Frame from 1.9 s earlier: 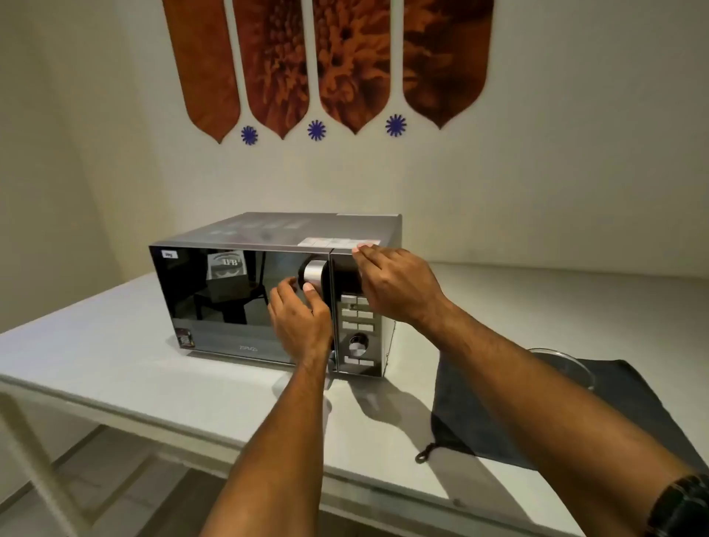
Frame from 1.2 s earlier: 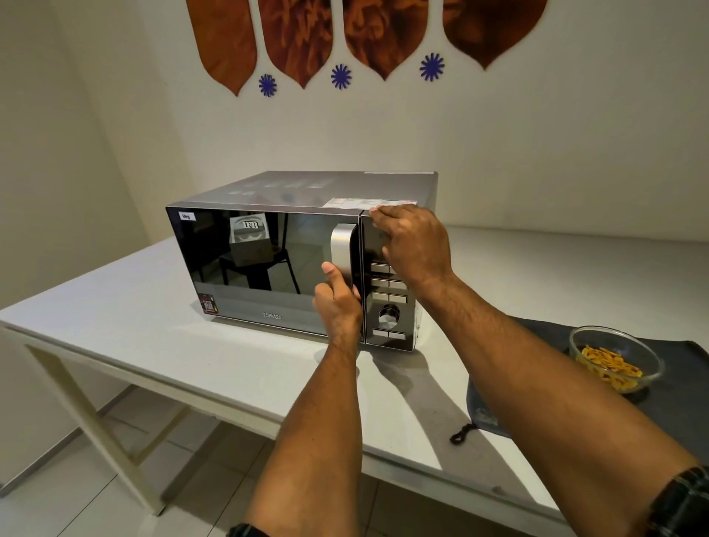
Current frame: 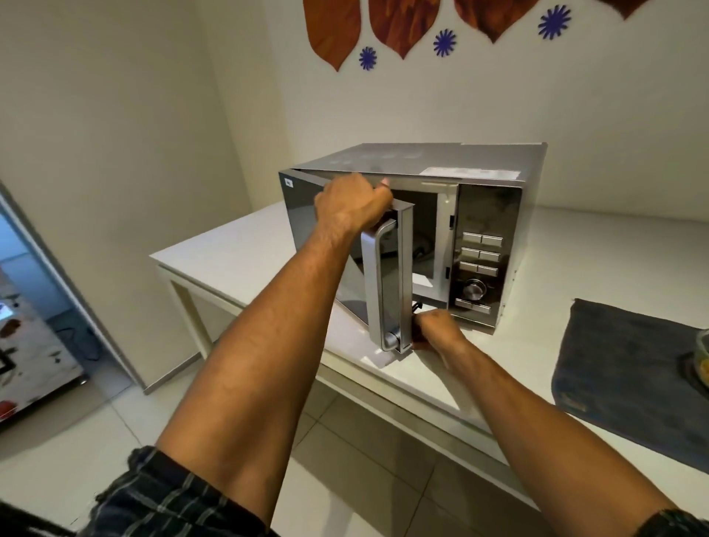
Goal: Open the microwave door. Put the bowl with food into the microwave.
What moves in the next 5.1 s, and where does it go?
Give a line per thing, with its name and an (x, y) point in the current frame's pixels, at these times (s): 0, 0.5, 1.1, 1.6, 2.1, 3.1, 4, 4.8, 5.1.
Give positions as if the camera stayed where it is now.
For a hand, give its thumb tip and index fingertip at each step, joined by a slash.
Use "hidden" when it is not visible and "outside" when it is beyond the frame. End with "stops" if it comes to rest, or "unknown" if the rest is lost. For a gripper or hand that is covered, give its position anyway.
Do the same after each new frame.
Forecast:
black glass microwave door: (338, 257) (310, 272) (244, 267) (229, 255) (229, 252) (216, 265) stops
glass bowl with yellow food: (702, 357) (702, 357) (702, 357) (702, 357) (702, 357) (702, 357) outside (631, 345) (514, 342)
left hand: (381, 177)/(366, 205) (322, 198)/(310, 205) (222, 210)/(215, 211) (192, 226)/(196, 209) (222, 228)/(214, 204) (488, 288)/(500, 306) outside (570, 310)/(576, 320) (472, 316)/(483, 325)
right hand: (415, 326)/(408, 333) (351, 342)/(341, 347) (255, 342)/(246, 343) (227, 329)/(219, 319) (243, 318)/(250, 321) (535, 324)/(547, 314) outside (679, 332)/(636, 334) (561, 323)/(529, 329)

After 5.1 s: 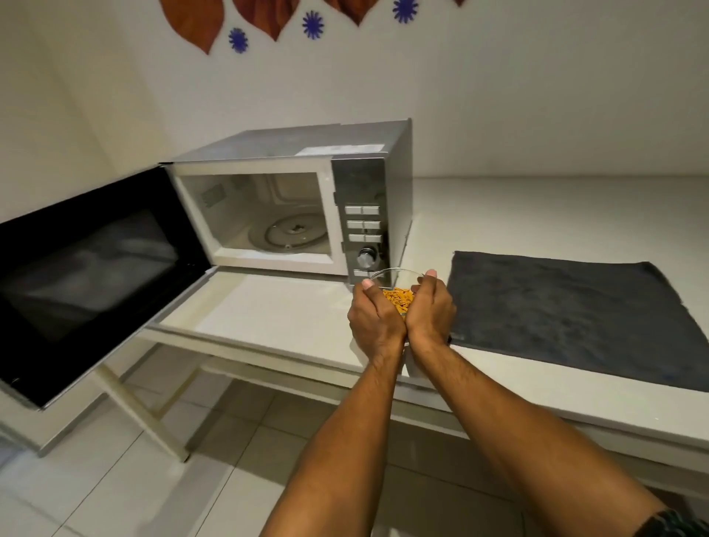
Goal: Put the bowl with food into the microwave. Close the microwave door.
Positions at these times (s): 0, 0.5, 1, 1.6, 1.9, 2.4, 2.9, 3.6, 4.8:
black glass microwave door: (94, 277) (94, 277) (94, 277) (94, 277) (94, 277) (94, 277) (94, 277) (128, 281) (230, 246)
glass bowl with yellow food: (397, 296) (293, 283) (282, 228) (294, 214) (293, 213) (289, 213) (289, 213) (289, 213) hidden
left hand: (362, 281)/(377, 287) (249, 267)/(271, 272) (247, 205)/(261, 212) (269, 196)/(288, 203) (266, 195)/(285, 203) (247, 196)/(256, 209) (178, 192)/(167, 189) (115, 196)/(104, 198) (214, 171)/(225, 174)
right hand: (434, 272)/(415, 283) (320, 256)/(309, 266) (299, 203)/(288, 218) (313, 195)/(311, 207) (313, 194)/(313, 207) (299, 226)/(294, 233) (225, 279)/(216, 279) (149, 352)/(133, 356) (263, 160)/(264, 171)

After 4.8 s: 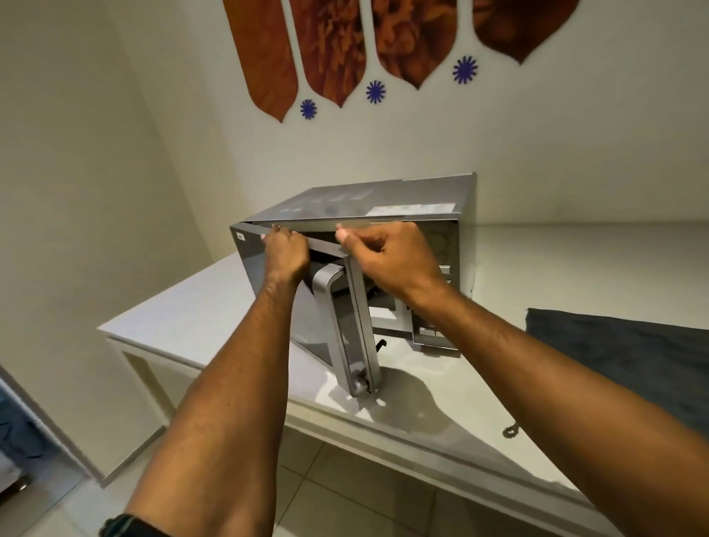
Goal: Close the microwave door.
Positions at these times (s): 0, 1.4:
black glass microwave door: (297, 301) (316, 280)
left hand: (290, 234)/(298, 235) (370, 233)/(395, 254)
right hand: (342, 230)/(340, 238) (392, 229)/(424, 239)

